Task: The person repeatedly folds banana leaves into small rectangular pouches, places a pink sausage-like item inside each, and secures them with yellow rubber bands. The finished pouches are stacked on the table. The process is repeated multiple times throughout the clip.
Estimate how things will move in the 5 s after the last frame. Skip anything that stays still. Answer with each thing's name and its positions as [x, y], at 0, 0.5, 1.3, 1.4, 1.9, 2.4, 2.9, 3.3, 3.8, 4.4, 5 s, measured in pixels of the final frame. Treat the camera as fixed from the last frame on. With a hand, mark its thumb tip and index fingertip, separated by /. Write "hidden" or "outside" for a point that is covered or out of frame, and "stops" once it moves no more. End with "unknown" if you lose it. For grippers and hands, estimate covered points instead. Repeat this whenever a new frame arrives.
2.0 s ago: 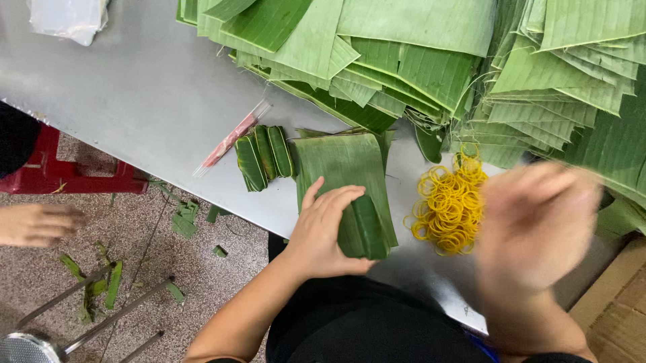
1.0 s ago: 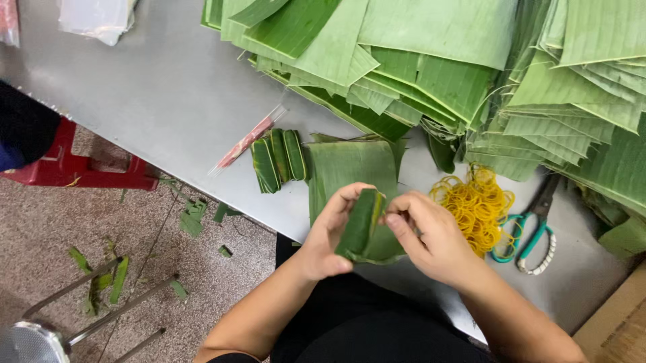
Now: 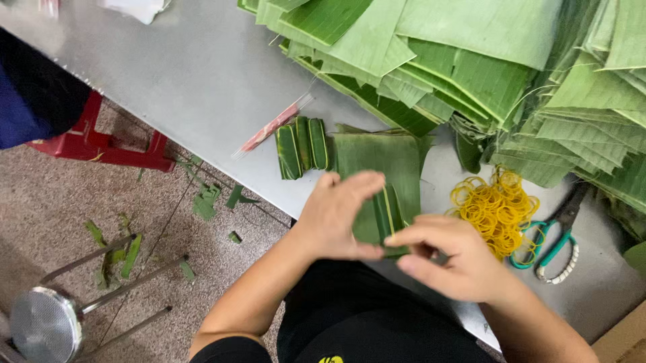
folded banana leaf pouch: [389, 220] [362, 181] [377, 189] [382, 197] [350, 224] [308, 149] [307, 143] stops
bunch of banana leaf strips: [325, 17] [325, 17] [325, 17] [325, 17] [325, 17] outside [350, 31] [358, 147] [289, 157] [402, 202] [398, 198]
yellow rubber band: [389, 214] [368, 211] [398, 199] [397, 202] [348, 219] hidden hidden hidden hidden hidden hidden
left hand: [381, 255]/[381, 182] [356, 197]/[374, 157] [393, 224]/[362, 148] [397, 236]/[375, 153] [342, 273]/[370, 184] [306, 190]/[320, 143] [292, 160]/[329, 130] [361, 179]/[371, 169] [277, 145]/[295, 140] [397, 238]/[413, 232] [396, 230]/[404, 208]
right hand: [407, 260]/[398, 246] [377, 254]/[377, 234] [397, 216]/[383, 191] [398, 221]/[383, 188] [384, 188]/[368, 196] [306, 38]/outside [336, 99]/[328, 81] [393, 192]/[401, 182] [562, 238]/[541, 256] [417, 184]/[409, 165] [381, 199]/[396, 162]

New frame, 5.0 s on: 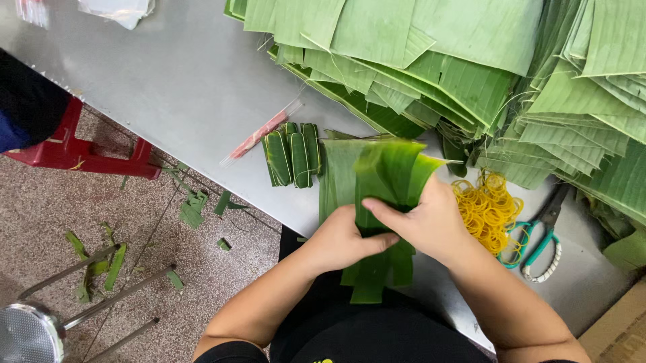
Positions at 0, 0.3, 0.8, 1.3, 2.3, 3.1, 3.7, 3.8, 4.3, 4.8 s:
pink wrapped sausage: [258, 134] [258, 134] [258, 134] [258, 134] [258, 134] [254, 134] [368, 219] [368, 220] [370, 216] [361, 215]
bunch of banana leaf strips: [389, 207] [403, 196] [366, 218] [370, 246] [372, 192] [370, 192] [369, 199] [369, 199] [371, 193] [374, 187]
left hand: [387, 238]/[394, 216] [392, 232]/[399, 220] [343, 193]/[368, 190] [377, 236]/[375, 229] [347, 263]/[349, 235] [255, 149]/[248, 140] [338, 216]/[334, 222] [343, 216]/[329, 226] [358, 242]/[354, 216] [366, 226]/[369, 209]
right hand: [372, 208]/[385, 171] [414, 174]/[419, 162] [383, 271]/[364, 230] [375, 231]/[385, 212] [369, 225]/[356, 211] [355, 243]/[352, 217] [400, 220]/[396, 231] [393, 227]/[398, 232] [384, 246]/[380, 218] [382, 225]/[380, 205]

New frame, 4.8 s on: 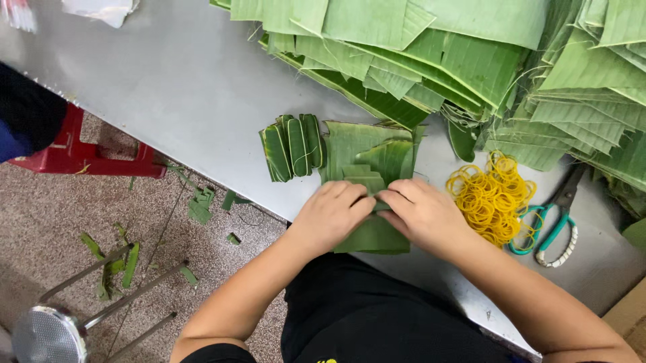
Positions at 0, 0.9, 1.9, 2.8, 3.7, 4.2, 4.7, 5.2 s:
banana leaf wrapper pouch: [353, 146] [353, 146] [370, 172] [370, 161] [362, 210] [385, 230] [382, 237] [371, 258]
pink wrapped sausage: [359, 207] [344, 205] hidden hidden hidden hidden hidden hidden
bunch of banana leaf strips: [373, 176] [371, 191] [376, 190] hidden hidden hidden hidden hidden
left hand: [367, 217]/[369, 200] [355, 252]/[361, 240] [366, 212]/[362, 198] [354, 176]/[362, 148] [367, 223]/[360, 181] [368, 271]/[366, 180] [375, 246]/[380, 191] [368, 244]/[402, 221]
right hand: [383, 216]/[380, 195] [384, 228]/[371, 206] [379, 210]/[378, 193] [372, 178]/[370, 149] [377, 252]/[363, 215] [394, 266]/[379, 210] [384, 258]/[376, 214] [377, 252]/[373, 243]

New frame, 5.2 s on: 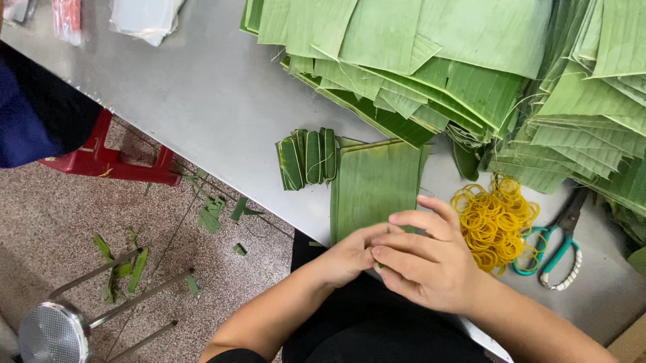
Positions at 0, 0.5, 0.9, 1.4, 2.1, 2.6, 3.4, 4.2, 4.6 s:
banana leaf wrapper pouch: [378, 264] [393, 236] [405, 245] [407, 244] [405, 241] [406, 260] [364, 223] [387, 237] [359, 224]
yellow rubber band: hidden hidden hidden hidden hidden [418, 214] [394, 234] [405, 235] [370, 192]
left hand: [373, 255]/[408, 234] [387, 274]/[389, 196] [389, 262]/[412, 215] [413, 282]/[402, 207] [407, 287]/[404, 200] [391, 294]/[398, 216] [385, 238]/[334, 176] [389, 279]/[394, 197] [361, 259]/[356, 178]
right hand: [382, 263]/[379, 254] [409, 229]/[404, 207] [420, 227]/[408, 219] [456, 189]/[464, 182] [462, 208]/[466, 201] [427, 225]/[423, 229] [467, 248]/[418, 228] [406, 218]/[387, 205] [396, 204]/[385, 200]

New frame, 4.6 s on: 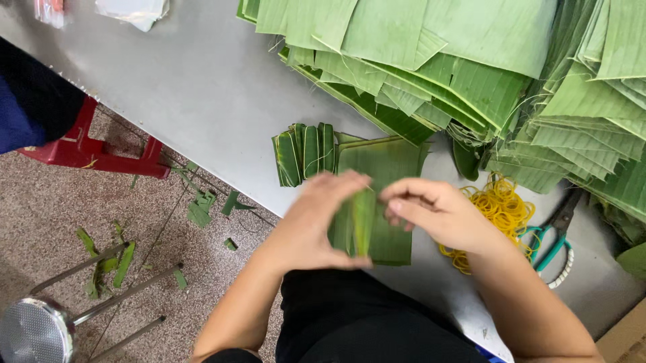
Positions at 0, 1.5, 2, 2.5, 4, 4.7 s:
banana leaf wrapper pouch: [360, 224] [295, 155] stops
dark green banana leaf strip: hidden [461, 8] [430, 25] [323, 119] [277, 110] [273, 85]
pale narrow banana leaf strip: hidden hidden [412, 79] [301, 137] [234, 90] [234, 90]
wide pale banana leaf sheet: hidden [352, 13] [352, 13] [352, 13] [364, 166] [367, 162]
right hand: [397, 204]/[386, 199] [570, 29]/[566, 29] [381, 175]/[381, 168] [381, 84]/[383, 52] [453, 199]/[480, 169] [447, 220]/[444, 212]

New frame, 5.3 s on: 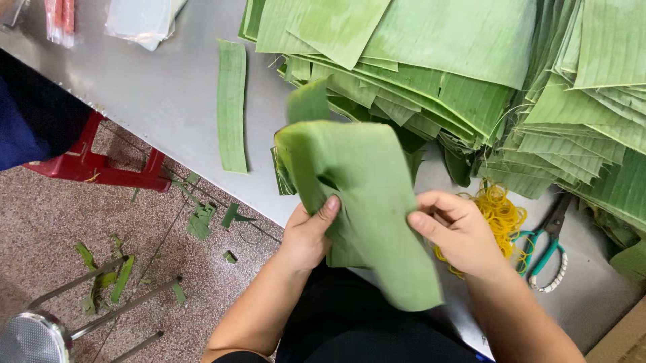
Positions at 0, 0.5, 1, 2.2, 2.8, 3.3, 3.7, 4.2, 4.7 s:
dark green banana leaf strip: [308, 106] [185, 161] [206, 92] [489, 163] [371, 257] [388, 251] [417, 247] [432, 287] [400, 240]
pale narrow banana leaf strip: [232, 106] [232, 106] [232, 106] [407, 232] hidden hidden hidden hidden hidden
wide pale banana leaf sheet: [373, 202] [446, 164] [358, 202] stops
bunch of pink wrapped sausages: [61, 18] [61, 18] [61, 18] [61, 18] [61, 18] [61, 18] [61, 18] [91, 97] [252, 185]
left hand: [333, 198]/[346, 184] [183, 157]/[207, 157] [238, 121]/[222, 122] [395, 250]/[410, 225] [382, 233]/[377, 238] [374, 256]/[376, 239] [126, 79]/[92, 65] [122, 126]/[118, 113] [272, 224]/[276, 213]
right hand: [417, 212]/[411, 203] [469, 181]/[477, 174] [394, 216]/[401, 188] [424, 207]/[425, 197] [377, 239]/[385, 212] [405, 259]/[399, 246] [417, 306]/[396, 285] [441, 343]/[423, 323] [409, 298]/[387, 274]

